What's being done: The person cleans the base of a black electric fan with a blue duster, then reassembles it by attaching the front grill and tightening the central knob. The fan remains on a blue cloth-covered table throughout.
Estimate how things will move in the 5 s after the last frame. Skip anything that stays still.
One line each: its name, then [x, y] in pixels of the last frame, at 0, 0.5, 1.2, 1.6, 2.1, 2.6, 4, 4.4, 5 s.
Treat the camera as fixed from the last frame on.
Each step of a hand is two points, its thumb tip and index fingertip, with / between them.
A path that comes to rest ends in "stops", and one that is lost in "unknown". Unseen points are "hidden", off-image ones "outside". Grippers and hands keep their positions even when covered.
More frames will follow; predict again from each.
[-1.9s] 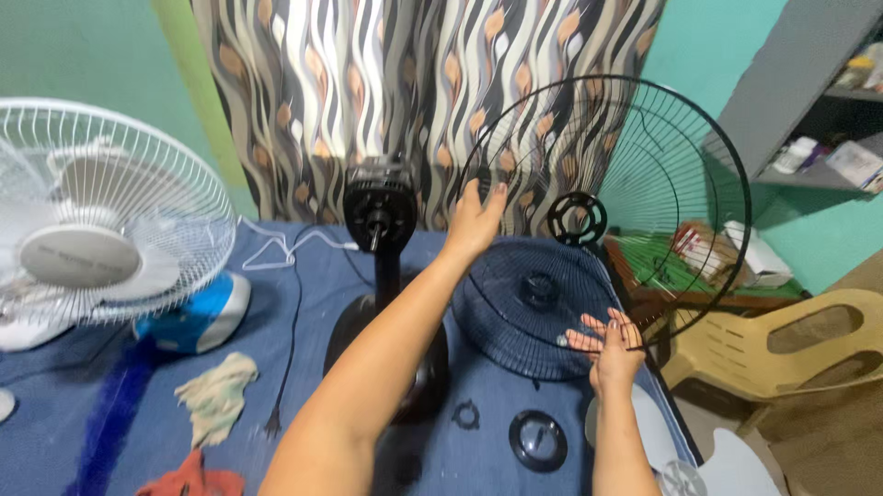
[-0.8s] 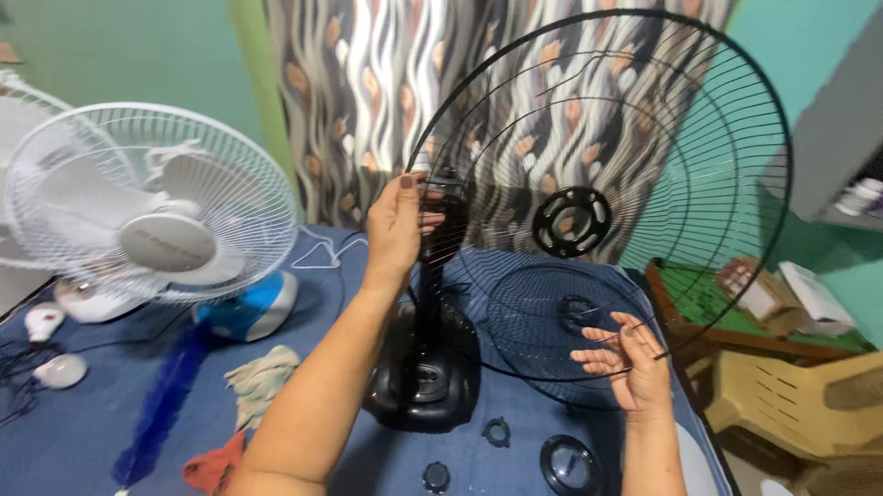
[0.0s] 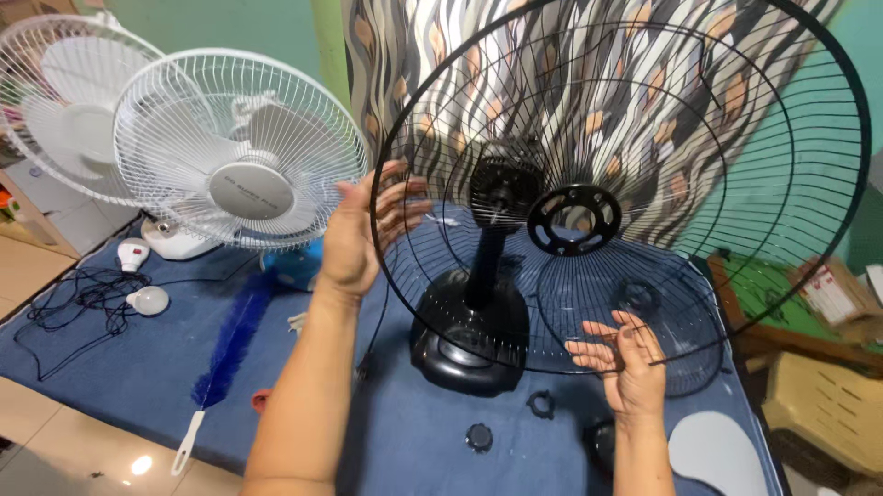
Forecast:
black wire rear fan grill with open hub: [590, 207] [589, 235] [595, 255] [559, 239] [532, 220] [544, 210] stops
black fan base with motor: [483, 276] [492, 283] [510, 298] [508, 286] stops
left hand: [344, 188]/[397, 174] [500, 262]/[489, 234] [527, 282]/[516, 260] [405, 239]/[440, 238] [364, 267]/[400, 257] [375, 237]/[411, 233] [376, 229]/[411, 230] [379, 225]/[413, 227] [374, 234]/[410, 235]
right hand: [627, 328]/[614, 316] [613, 352]/[604, 341] [621, 363]/[612, 352] [598, 352]/[586, 340] [580, 328]/[568, 318] [581, 318]/[573, 307] [643, 302]/[645, 287] stops

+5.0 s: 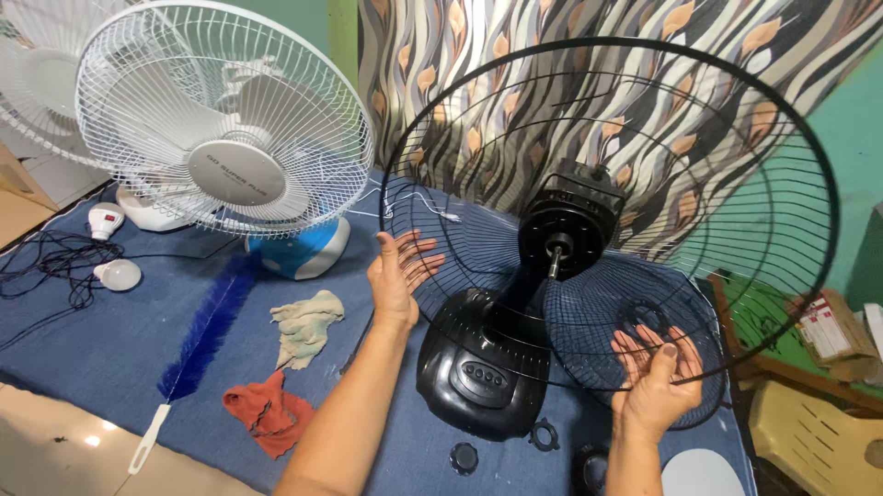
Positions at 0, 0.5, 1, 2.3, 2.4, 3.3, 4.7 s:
left hand: [378, 235]/[418, 235] [380, 231]/[419, 233] [381, 229]/[418, 233] [577, 259]/[564, 232] [578, 259]/[566, 235] [569, 254]/[561, 229] [566, 262]/[557, 229]
right hand: [667, 344]/[672, 329] [663, 343]/[668, 328] [665, 347]/[670, 333] [679, 344]/[683, 333] [678, 343]/[683, 332] [687, 343]/[705, 340] [669, 344]/[671, 342]

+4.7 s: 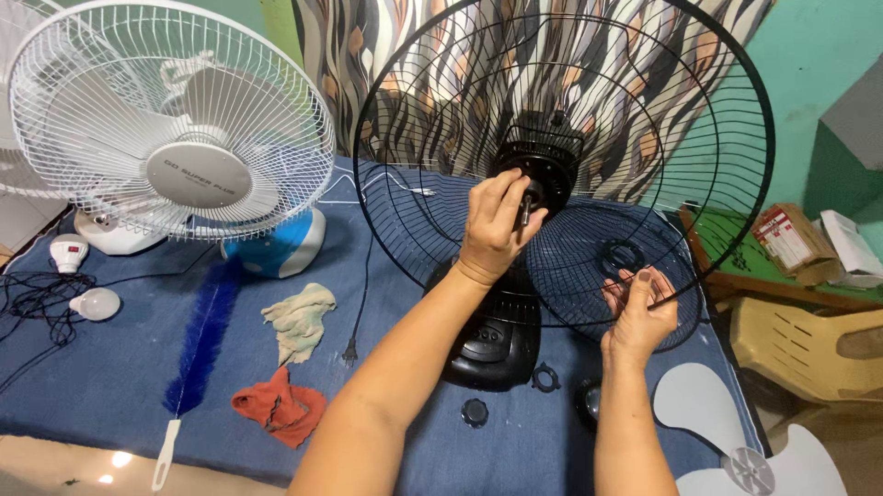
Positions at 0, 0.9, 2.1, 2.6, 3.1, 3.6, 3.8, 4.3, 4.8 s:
right hand: [645, 272]/[648, 270] [629, 266]/[627, 262] [628, 298]/[638, 292] [614, 318]/[623, 309] [603, 305]/[605, 294] [599, 291]/[588, 288] [598, 289]/[587, 288] [587, 296]/[576, 293] [556, 303]/[546, 300]

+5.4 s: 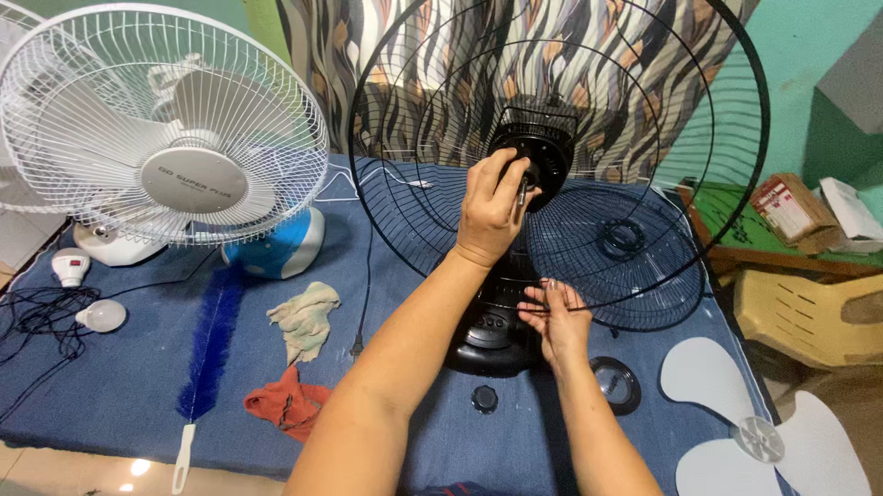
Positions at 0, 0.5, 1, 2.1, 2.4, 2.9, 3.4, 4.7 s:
black plastic locking ring nut: hidden hidden hidden [553, 355] [551, 357] [543, 370] [531, 362] [540, 200]
left hand: [534, 188]/[525, 157] [530, 183]/[524, 158] [528, 182]/[524, 155] [528, 179]/[529, 155] [525, 182]/[527, 156] [527, 183]/[524, 153] [532, 189]/[514, 150] [511, 204]/[499, 152]
right hand: [552, 282]/[544, 282] [549, 284]/[542, 286] [542, 316]/[534, 312] [559, 365]/[563, 363] [538, 362]/[560, 339] [533, 378]/[551, 355] [518, 372]/[531, 341] [524, 217]/[552, 178]

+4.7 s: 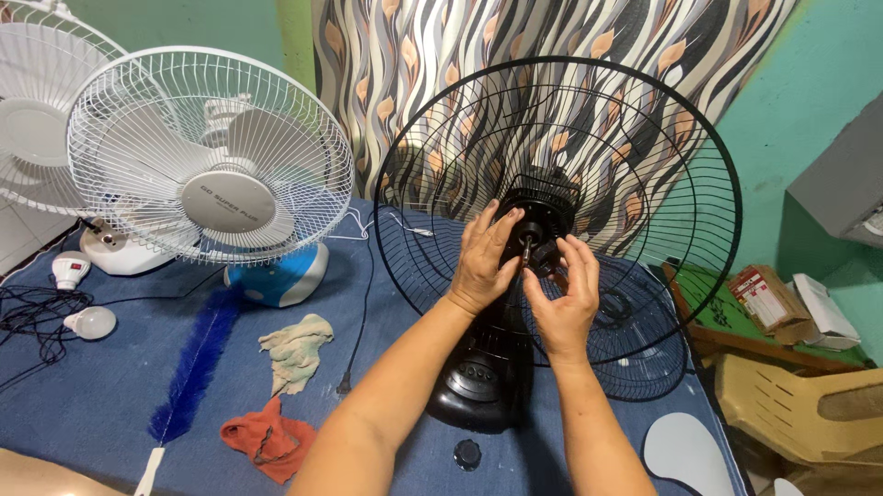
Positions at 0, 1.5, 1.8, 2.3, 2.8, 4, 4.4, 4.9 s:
black plastic locking ring nut: [548, 256] [552, 254] [551, 253] [547, 254] [542, 256] [528, 259] [525, 246] [520, 236]
left hand: [517, 258]/[513, 211] [522, 262]/[512, 214] [519, 260]/[510, 213] [517, 258]/[510, 206] [518, 260]/[501, 204] [536, 262]/[495, 207] [515, 255]/[491, 206] [512, 250]/[488, 204]
right hand: [528, 271]/[557, 239] [537, 267]/[568, 238] [537, 267]/[568, 236] [532, 267]/[566, 237] [526, 271]/[561, 240] [512, 274]/[546, 245] [507, 259]/[538, 230] [501, 247]/[531, 219]

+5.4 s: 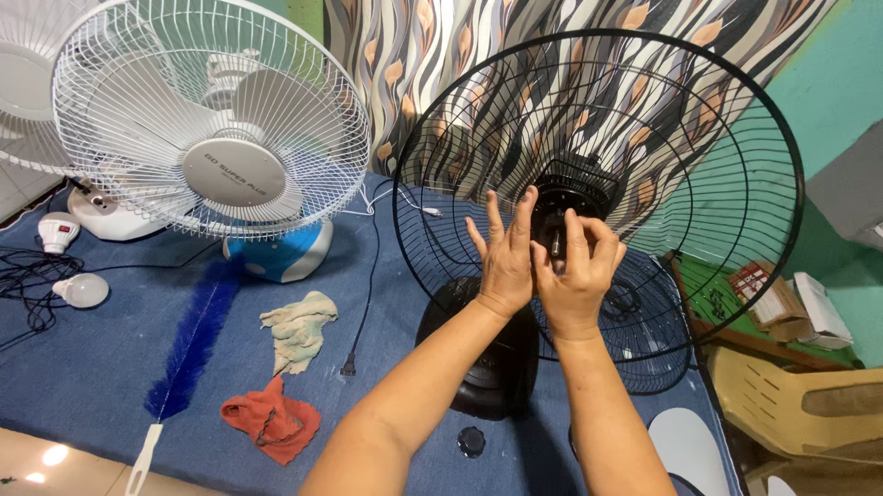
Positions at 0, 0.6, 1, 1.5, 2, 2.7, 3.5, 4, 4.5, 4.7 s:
left hand: [543, 245]/[525, 195] [541, 247]/[525, 196] [541, 244]/[526, 194] [545, 245]/[525, 194] [541, 243]/[526, 195] [535, 241]/[523, 194] [539, 244]/[527, 193] [532, 244]/[525, 195] [546, 252]/[528, 201] [552, 260]/[538, 207]
right hand: [537, 244]/[568, 212] [539, 242]/[568, 216] [531, 235]/[577, 210] [535, 241]/[577, 211] [535, 238]/[564, 210] [533, 234]/[575, 215] [553, 247]/[561, 216] [529, 245]/[556, 213] [553, 255]/[567, 219] [563, 260]/[571, 222]

